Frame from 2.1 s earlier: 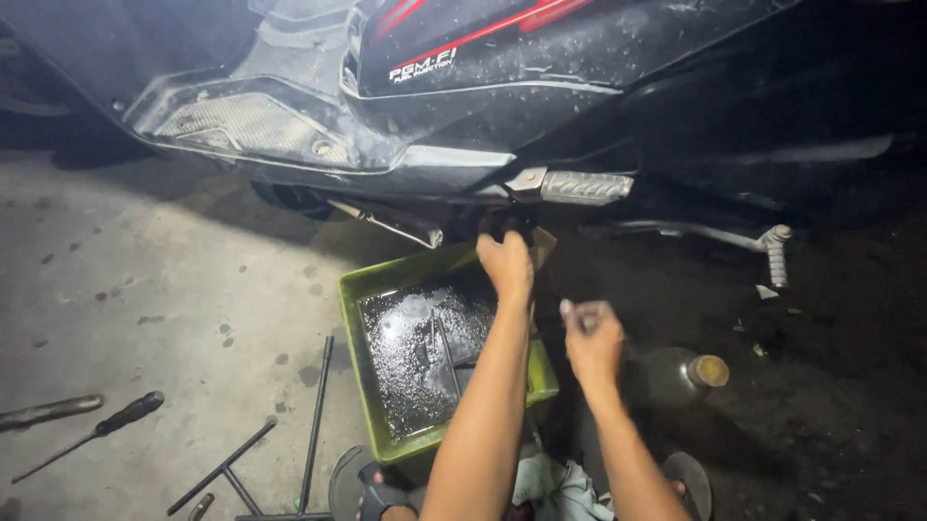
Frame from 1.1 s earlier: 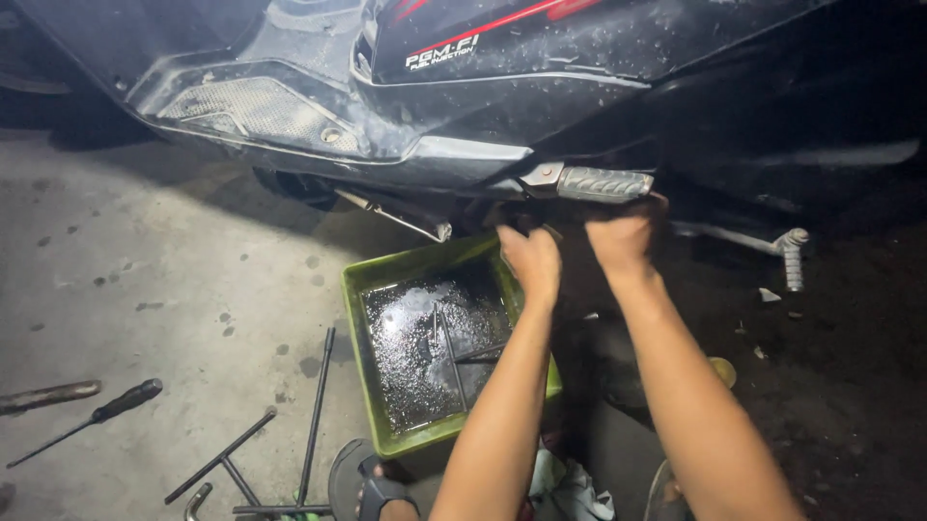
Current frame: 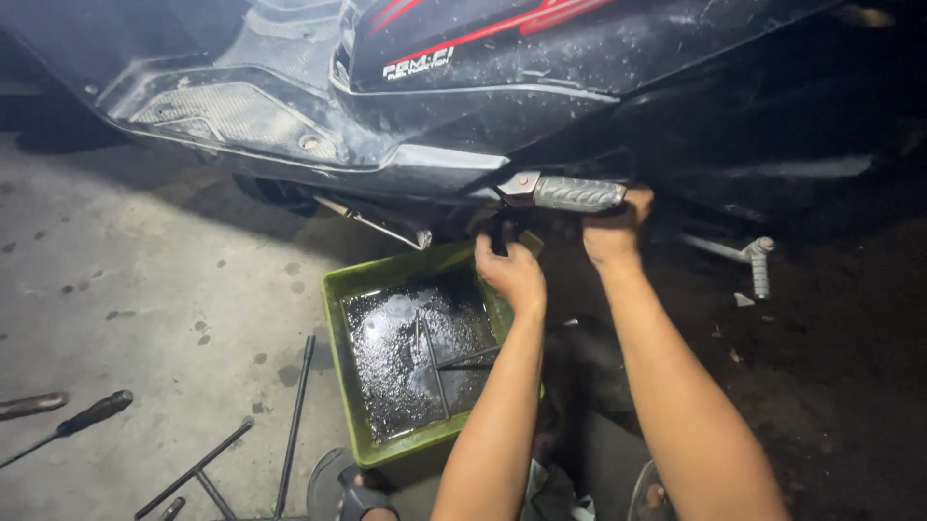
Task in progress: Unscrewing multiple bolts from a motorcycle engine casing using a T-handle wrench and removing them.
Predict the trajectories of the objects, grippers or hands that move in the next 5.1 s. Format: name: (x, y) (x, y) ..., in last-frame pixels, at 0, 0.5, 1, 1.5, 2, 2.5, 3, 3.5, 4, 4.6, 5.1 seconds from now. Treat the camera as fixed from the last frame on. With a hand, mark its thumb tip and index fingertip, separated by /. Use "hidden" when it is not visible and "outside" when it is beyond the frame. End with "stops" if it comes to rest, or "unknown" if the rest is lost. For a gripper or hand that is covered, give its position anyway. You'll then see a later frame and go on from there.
metal T-handle socket wrench: (475, 359) (475, 359) (475, 359) (475, 359) (475, 359) (475, 359) (475, 359) (475, 359) (501, 319) (463, 355) (460, 372)
left hand: (507, 244)/(494, 230) (498, 236)/(490, 232) (496, 224)/(473, 218) (498, 232)/(502, 229) (500, 241)/(486, 236) (503, 237)/(490, 239) (503, 240)/(497, 244) (510, 296)/(503, 280) (486, 331)/(487, 310) (493, 328)/(485, 310) (503, 336)/(502, 324)
right hand: (580, 186)/(582, 199) (642, 180)/(637, 173) (618, 138)/(659, 144) (613, 143)/(638, 142) (602, 141)/(623, 144) (597, 138)/(614, 140) (571, 139)/(595, 143) (576, 143)/(602, 145) (584, 150)/(613, 144) (497, 287)/(505, 270) (477, 276)/(480, 271)

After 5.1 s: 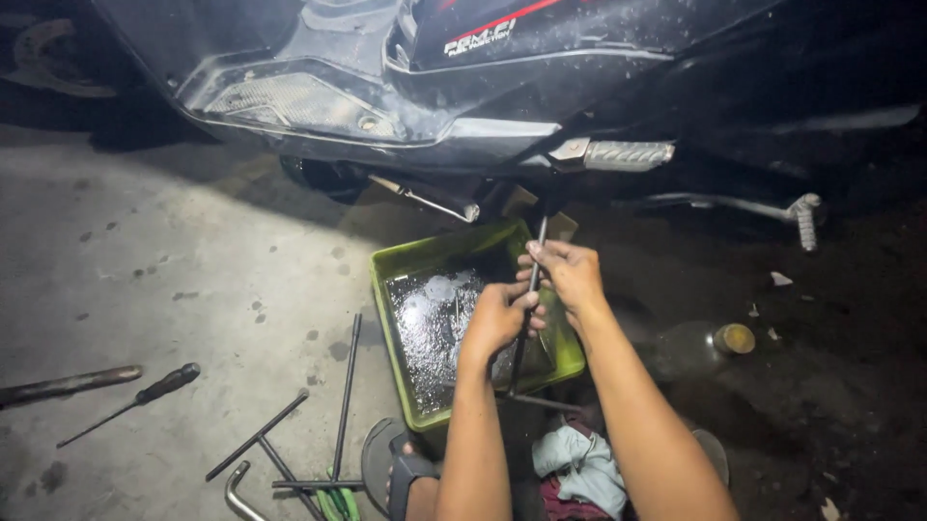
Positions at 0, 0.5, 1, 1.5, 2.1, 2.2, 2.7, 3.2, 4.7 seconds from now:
metal T-handle socket wrench: (527, 311) (528, 305) (528, 305) (534, 302) (519, 304) (515, 304) (535, 309) (531, 302) (536, 293)
left hand: (552, 299)/(548, 290) (536, 286)/(536, 279) (539, 284)/(535, 273) (540, 285)/(533, 284) (535, 282)/(519, 273) (539, 286)/(526, 277) (556, 300)/(540, 292) (543, 287)/(538, 283) (551, 203)/(533, 201)
right hand: (524, 246)/(524, 243) (523, 237)/(525, 239) (532, 239)/(532, 233) (524, 242)/(533, 239) (513, 245)/(528, 242) (508, 242)/(516, 238) (528, 238)/(539, 235) (519, 234)/(525, 233) (534, 256)/(547, 248)

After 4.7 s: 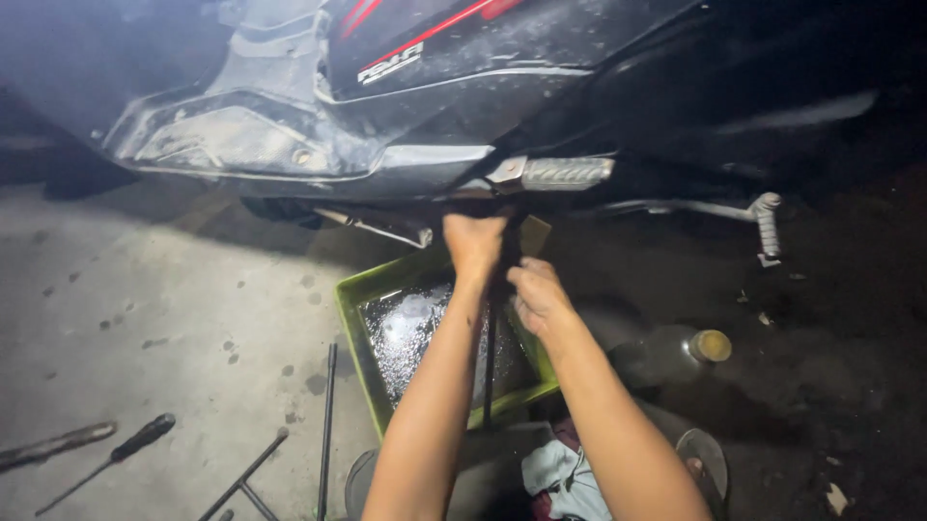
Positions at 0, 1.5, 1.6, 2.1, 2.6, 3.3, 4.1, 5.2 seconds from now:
metal T-handle socket wrench: (492, 330) (509, 419) (504, 418) (504, 426) (533, 448) (532, 464) stops
black plastic vented engine cover: hidden (456, 320) (448, 316) (444, 329) (484, 310) (345, 322) (313, 391) (315, 385)
left hand: (509, 224)/(493, 222) (502, 348)/(509, 359) (495, 348)/(504, 360) (479, 362)/(512, 346) (509, 354)/(481, 351) (371, 355)/(335, 396) (343, 376)/(310, 369) (453, 348)/(457, 335)
right hand: (502, 277)/(518, 263) (515, 388)/(517, 369) (507, 386)/(511, 366) (501, 385)/(504, 369) (540, 392)/(545, 392) (541, 406)/(544, 408) (482, 377)/(482, 367) (622, 441)/(616, 405)

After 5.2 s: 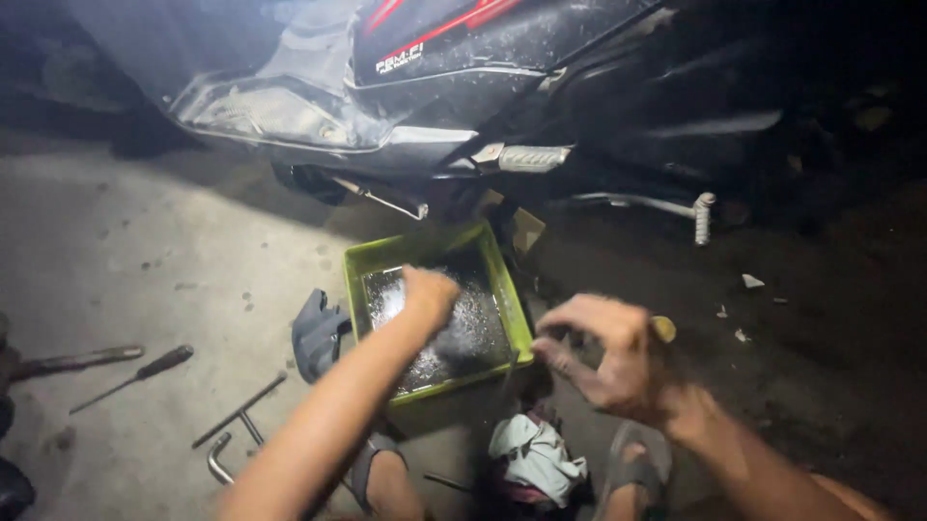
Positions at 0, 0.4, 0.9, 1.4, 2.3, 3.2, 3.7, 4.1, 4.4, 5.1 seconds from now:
metal T-handle socket wrench: (500, 412) (500, 412) hidden hidden (514, 405) (565, 380) (571, 308) (604, 269) (601, 278) (538, 286)
left hand: (439, 314)/(445, 306) (495, 255)/(452, 287) (517, 276)/(481, 285) (503, 303)/(483, 300) (503, 350)/(501, 352) (515, 204)/(518, 200) (493, 194)/(497, 196) (506, 185)/(496, 189) (507, 198)/(496, 212) (542, 235)/(533, 213)
right hand: (535, 357)/(540, 337) (572, 346)/(558, 325) unknown

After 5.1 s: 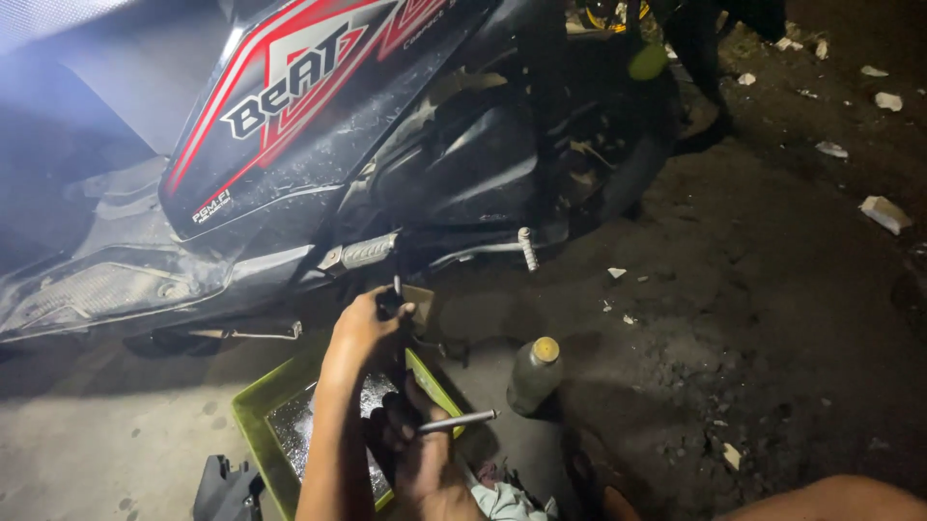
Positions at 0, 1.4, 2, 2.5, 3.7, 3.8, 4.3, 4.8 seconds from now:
metal T-handle socket wrench: (407, 362) (405, 325) (408, 329) (409, 325) (409, 335) (409, 334) (410, 332) (423, 331)
left hand: (413, 308)/(400, 290) (426, 373)/(416, 409) (427, 379)/(409, 415) (433, 366)/(416, 410) (430, 375)/(412, 427) (430, 376)/(413, 428) (432, 375)/(408, 427) (470, 405)/(479, 425)
right hand: (409, 381)/(417, 406) (498, 357)/(492, 396) (493, 366)/(489, 402) (505, 353)/(491, 404) (477, 365)/(486, 416) (476, 366)/(486, 417) (467, 365)/(475, 413) (331, 430)/(390, 438)

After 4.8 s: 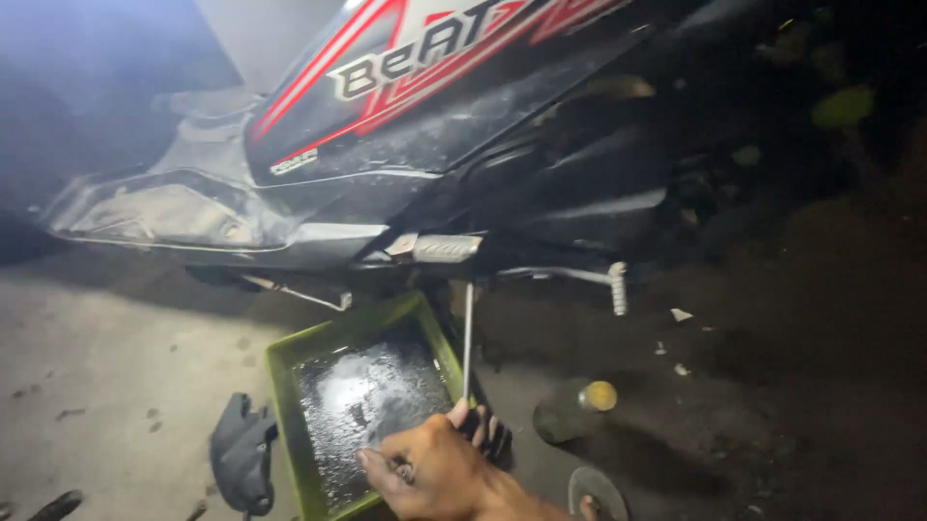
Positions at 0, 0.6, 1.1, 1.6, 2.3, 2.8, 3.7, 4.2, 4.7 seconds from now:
metal T-handle socket wrench: (468, 355) (459, 387) (477, 369) (471, 384) (459, 380) (461, 380) (453, 359) (451, 375) (447, 380)
left hand: (495, 436)/(499, 461) (468, 437)/(461, 418) (478, 396)/(464, 384) (489, 408)/(484, 421) (465, 421)/(464, 411) (482, 440)/(474, 424) (482, 430)/(475, 414) (479, 421)/(468, 400) (478, 421)/(470, 394)
right hand: (358, 459)/(418, 483) (452, 357)/(447, 350) (464, 346)/(477, 335) (453, 341)/(455, 321) (440, 325)/(446, 312) (445, 326)/(447, 319) (445, 312)/(471, 289) (444, 314)/(452, 305) (442, 315)/(448, 311)

